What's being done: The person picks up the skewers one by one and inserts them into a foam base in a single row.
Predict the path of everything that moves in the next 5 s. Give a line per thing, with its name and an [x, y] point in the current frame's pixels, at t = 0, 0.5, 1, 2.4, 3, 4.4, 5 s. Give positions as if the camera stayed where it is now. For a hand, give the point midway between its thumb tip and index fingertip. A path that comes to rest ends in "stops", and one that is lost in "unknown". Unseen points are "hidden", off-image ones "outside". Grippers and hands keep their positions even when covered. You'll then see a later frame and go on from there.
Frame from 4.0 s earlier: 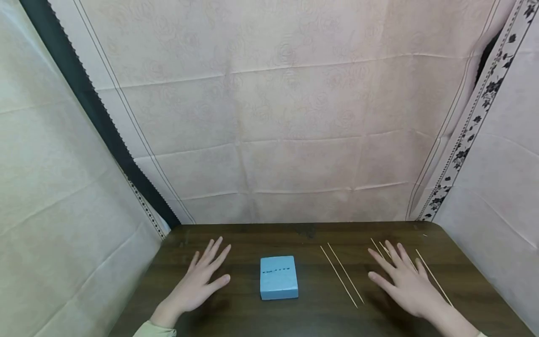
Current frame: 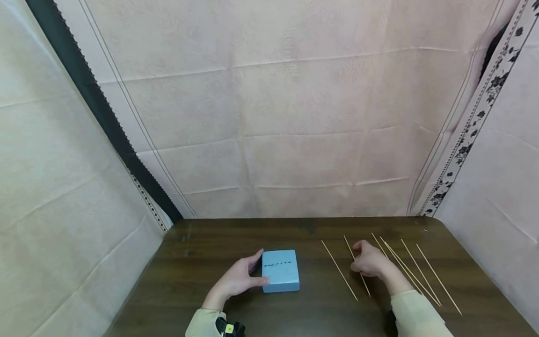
thin wooden skewer: [357, 266] [341, 245] [317, 239] [290, 234] [283, 235] [275, 239] [272, 241]
right hand: [352, 258] [335, 240] [313, 232] [288, 229] [279, 233] [270, 238] [267, 241]

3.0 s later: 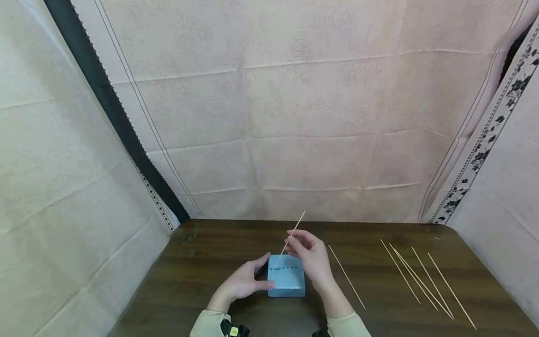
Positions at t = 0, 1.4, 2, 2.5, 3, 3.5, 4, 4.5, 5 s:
thin wooden skewer: [290, 239] [281, 242] [278, 244] [276, 247] stops
right hand: [286, 236] [276, 241] [274, 244] [271, 247] [272, 249] stops

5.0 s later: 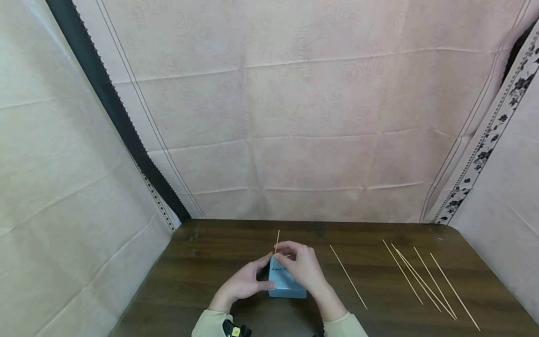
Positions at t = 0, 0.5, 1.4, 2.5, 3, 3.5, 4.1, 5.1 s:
right hand: [273, 252] [275, 251] [320, 260] [342, 274] [344, 275] [348, 276] [348, 273] [335, 256]

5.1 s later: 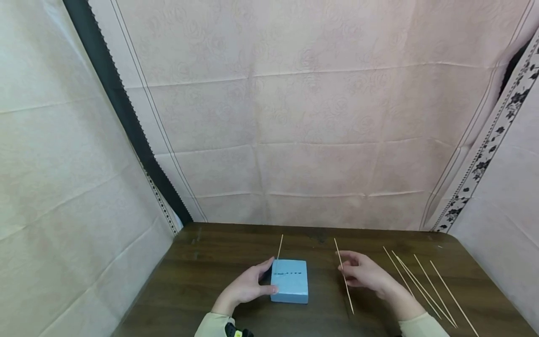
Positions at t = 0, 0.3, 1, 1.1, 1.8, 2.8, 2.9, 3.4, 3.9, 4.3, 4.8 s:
thin wooden skewer: [344, 275] [341, 269] [321, 255] [318, 254] [299, 245] [292, 247] [292, 248] [290, 249] [287, 251] stops
right hand: [337, 261] [334, 253] [318, 240] [315, 240] [294, 244] [288, 245] [288, 245] [286, 246] [283, 250] [282, 251] [281, 255]

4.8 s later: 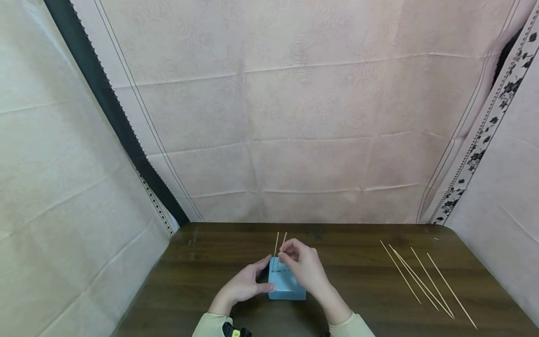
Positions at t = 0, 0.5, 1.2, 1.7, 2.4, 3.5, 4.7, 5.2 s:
right hand: [278, 254] [276, 254] [277, 254] [275, 251] [278, 251] [314, 256] [398, 271] [397, 271]

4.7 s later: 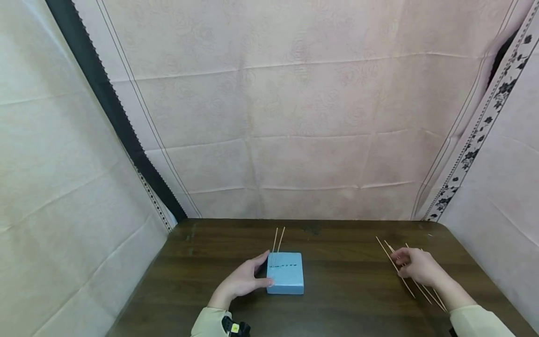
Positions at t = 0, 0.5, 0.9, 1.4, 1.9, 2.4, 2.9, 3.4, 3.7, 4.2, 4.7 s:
thin wooden skewer: [396, 267] [395, 267] [392, 268] [394, 268] [388, 260] [365, 254] [334, 247] [315, 239] [305, 238] [300, 237] [298, 237]
right hand: [393, 266] [392, 267] [393, 267] [392, 266] [383, 258] [358, 250] [330, 242] [311, 239] [301, 239] [296, 238] [294, 238]

